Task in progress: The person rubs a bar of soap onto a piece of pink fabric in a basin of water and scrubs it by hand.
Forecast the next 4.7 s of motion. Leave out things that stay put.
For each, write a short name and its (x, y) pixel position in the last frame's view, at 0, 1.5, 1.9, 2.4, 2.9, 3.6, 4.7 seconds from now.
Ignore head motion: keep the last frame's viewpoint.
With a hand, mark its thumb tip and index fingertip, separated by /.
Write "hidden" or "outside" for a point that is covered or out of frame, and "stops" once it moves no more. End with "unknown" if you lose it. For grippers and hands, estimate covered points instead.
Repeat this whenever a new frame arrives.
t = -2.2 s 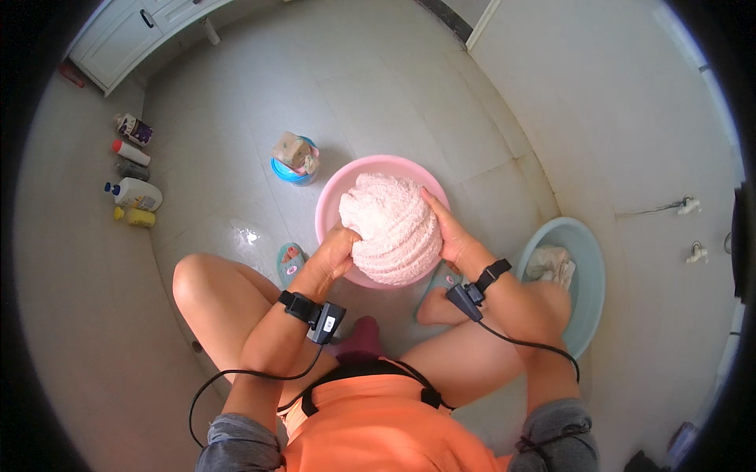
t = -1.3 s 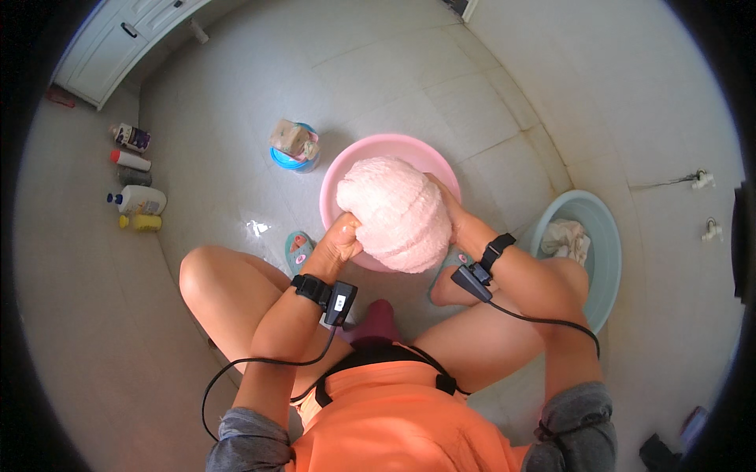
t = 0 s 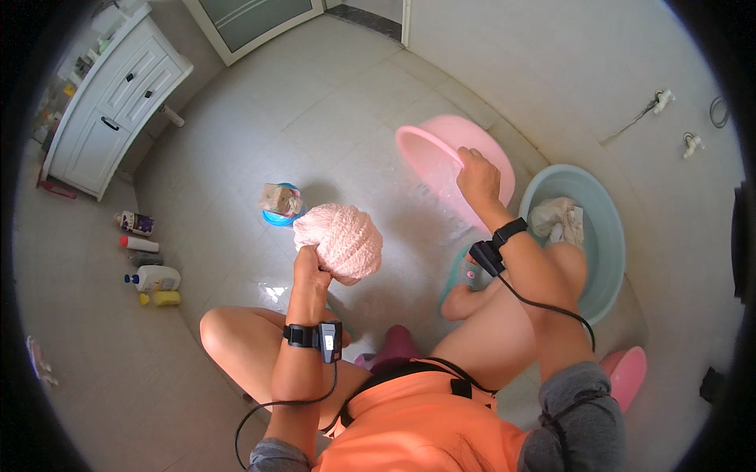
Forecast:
pale pink fabric: (341, 242) (345, 249) (362, 235) (353, 214) (344, 250) (345, 246) (315, 245)
pink plastic basin: (455, 170) (347, 240) stops
beige bar of soap: (276, 198) (276, 198) (276, 198) (276, 198) (276, 198) (278, 201) (335, 232)
left hand: (319, 235)/(325, 226) (355, 238)/(359, 241) (331, 221)/(338, 225) (316, 228)/(309, 229) (336, 248)/(339, 234) (338, 264)/(345, 246) (308, 243)/(319, 225)
right hand: (468, 165)/(464, 160) (365, 243)/(371, 223) (376, 229)/(374, 205) (343, 155)/(338, 154) (360, 265)/(344, 248) (268, 221)/(255, 188) (315, 241)/(302, 219)

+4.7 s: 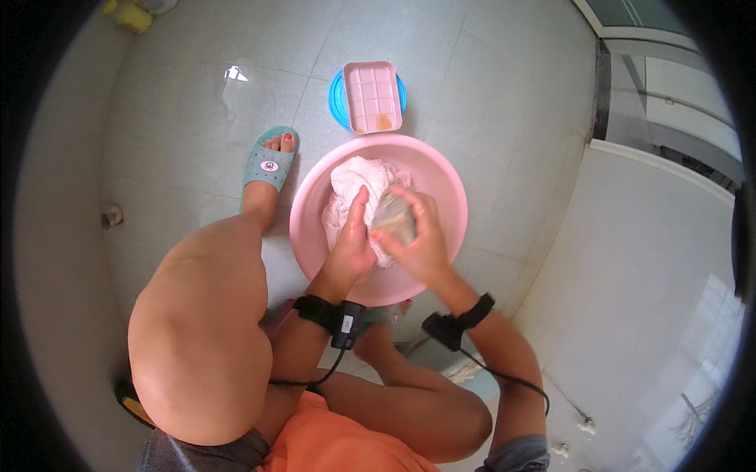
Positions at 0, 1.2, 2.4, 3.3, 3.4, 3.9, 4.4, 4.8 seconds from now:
pale pink fabric: (360, 201) (378, 206) (376, 207) (369, 211) (379, 207) (368, 216) (375, 219) (403, 219)
beige bar of soap: (393, 218) (417, 239) (413, 216) (400, 217) (381, 249) (410, 222) (421, 229) (433, 214)
left hand: (358, 191)/(389, 185) (387, 209)/(406, 202) (377, 204)/(396, 194) (357, 208)/(382, 200) (344, 206)/(372, 199) (344, 205)/(348, 200) (362, 229)/(339, 200) (406, 207)/(415, 200)
right hand: (380, 225)/(399, 183) (395, 267)/(430, 208) (392, 222)/(414, 190) (382, 217)/(399, 191) (367, 246)/(379, 217) (394, 229)/(407, 206) (406, 225)/(422, 211) (417, 212)/(431, 200)

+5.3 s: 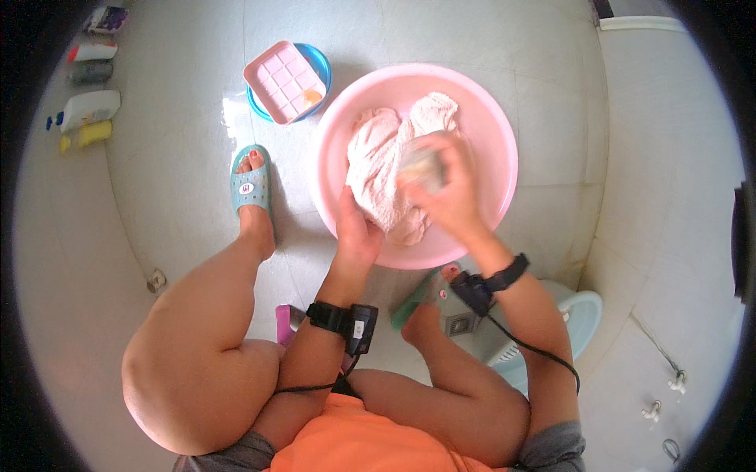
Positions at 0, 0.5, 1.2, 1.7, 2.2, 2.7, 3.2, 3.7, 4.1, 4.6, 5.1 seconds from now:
pale pink fabric: (390, 165) (408, 163) (407, 177) (405, 170) (410, 168) (408, 162) (473, 205) (430, 178) (426, 173) (416, 181) (425, 173)
beige bar of soap: (423, 169) (390, 170) (443, 125) (457, 131) (464, 141) (469, 166) (531, 161) (410, 166) (378, 196) (424, 169) (387, 188)
left hand: (345, 183)/(368, 169) (349, 201)/(368, 190) (360, 198)/(378, 190) (352, 184)/(360, 190) (372, 203)/(354, 170) (397, 214)/(389, 192) (434, 198)/(456, 182) (367, 197)/(384, 200) (360, 202)/(383, 195) (375, 195)/(400, 191) (365, 197)/(386, 191)
right hand: (410, 174)/(425, 143) (385, 174)/(388, 146) (427, 138)/(428, 117) (440, 143)/(442, 123) (451, 150)/(458, 128) (456, 162)/(472, 148) (525, 159)/(532, 147) (399, 180)/(401, 155) (397, 184)/(402, 157) (407, 188)/(409, 164) (390, 192)/(389, 166)

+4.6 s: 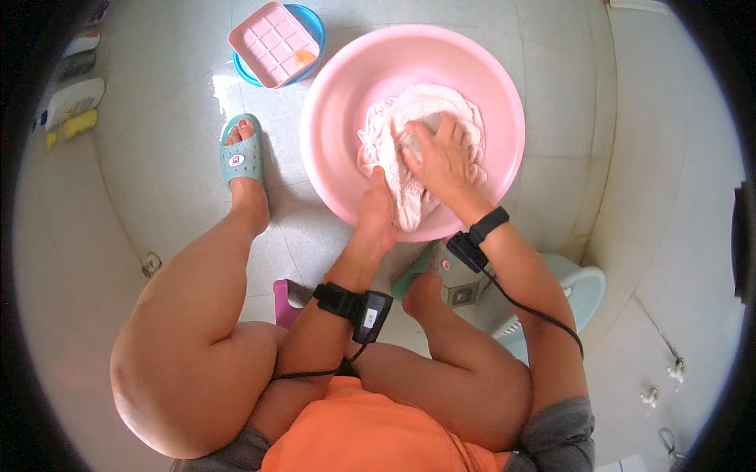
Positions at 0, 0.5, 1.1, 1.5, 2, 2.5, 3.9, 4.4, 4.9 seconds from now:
pale pink fabric: (413, 147) (423, 139) (415, 146) (426, 141) (454, 140) (420, 141) (413, 131) (407, 130) (407, 132)
beige bar of soap: (422, 135) (384, 155) (455, 117) (502, 130) (509, 140) (481, 125) (380, 144) (479, 132) (479, 141)
left hand: (371, 162)/(397, 158) (360, 165)/(382, 158) (370, 158)/(377, 171) (414, 175)/(405, 134) (447, 172)/(439, 123) (389, 167)/(392, 154) (359, 171)/(371, 175) (405, 174)/(385, 133) (403, 173)/(399, 161)
right hand: (405, 154)/(406, 129) (386, 158)/(386, 132) (440, 137)/(440, 113) (488, 124)/(497, 111) (499, 133)/(508, 119) (466, 123)/(480, 103) (380, 159)/(375, 134) (466, 126)/(480, 110) (468, 135)/(481, 121)

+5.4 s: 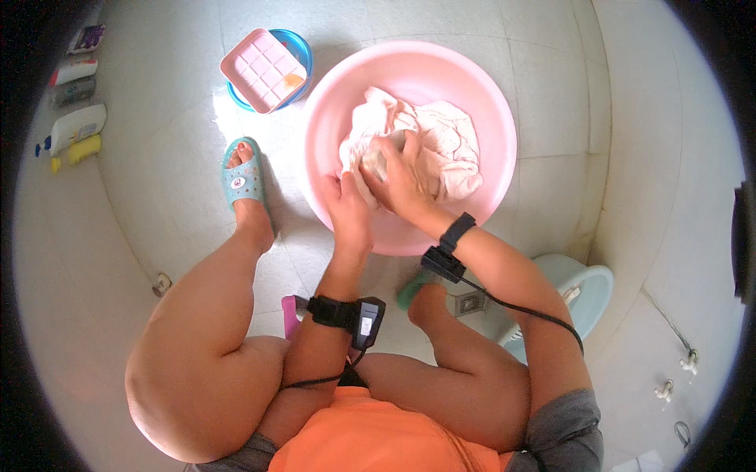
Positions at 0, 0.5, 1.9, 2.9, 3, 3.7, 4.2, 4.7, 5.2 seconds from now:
pale pink fabric: (416, 145) (417, 146) (404, 148) (377, 137) (378, 139) (411, 143) (409, 142) (400, 149) (406, 146)
beige bar of soap: (382, 156) (370, 173) (481, 144) (419, 136) (394, 144) (362, 157) (366, 168) (430, 105) (475, 161)
left hand: (347, 170)/(353, 168) (323, 167)/(339, 159) (406, 202)/(407, 166) (338, 168)/(343, 156) (342, 173)/(348, 163) (380, 202)/(381, 210) (387, 209)/(390, 226) (376, 194)/(361, 182) (389, 187)/(385, 160)
right hand: (377, 168)/(382, 140) (362, 187)/(369, 157) (467, 141)/(478, 129) (384, 161)/(392, 124) (366, 170)/(370, 133) (363, 175)/(352, 158) (369, 189)/(350, 177) (418, 115)/(421, 88) (461, 158)/(471, 148)

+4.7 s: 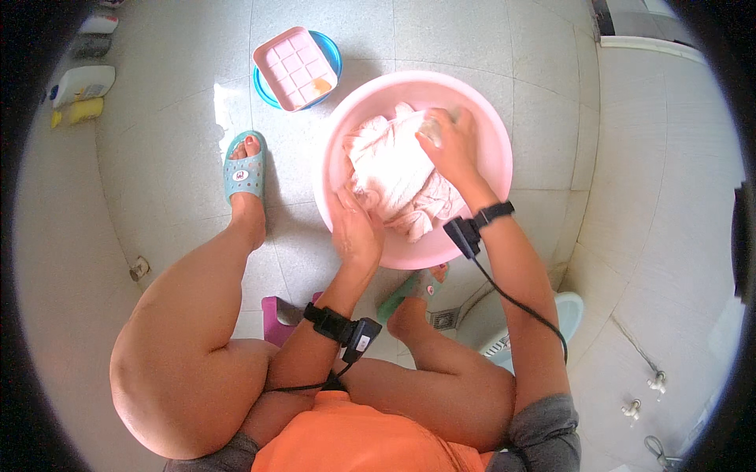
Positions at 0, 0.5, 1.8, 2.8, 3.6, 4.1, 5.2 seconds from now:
pale pink fabric: (402, 165) (406, 163) (402, 166) (478, 175) (449, 166) (443, 165) (453, 165)
beige bar of soap: (436, 127) (469, 185) (459, 169) (506, 152) (466, 143) (475, 130) (482, 160)
left hand: (374, 205)/(361, 192) (384, 199)/(385, 174) (362, 190)/(357, 175) (510, 119)/(497, 110) (413, 173)/(427, 157) (402, 165)/(419, 156) (408, 146)/(419, 135)
right hand: (423, 136)/(430, 111) (457, 181)/(467, 173) (445, 173)/(461, 154) (496, 153)/(509, 136) (453, 151)/(459, 134) (451, 136)/(465, 123) (462, 166)/(477, 151)

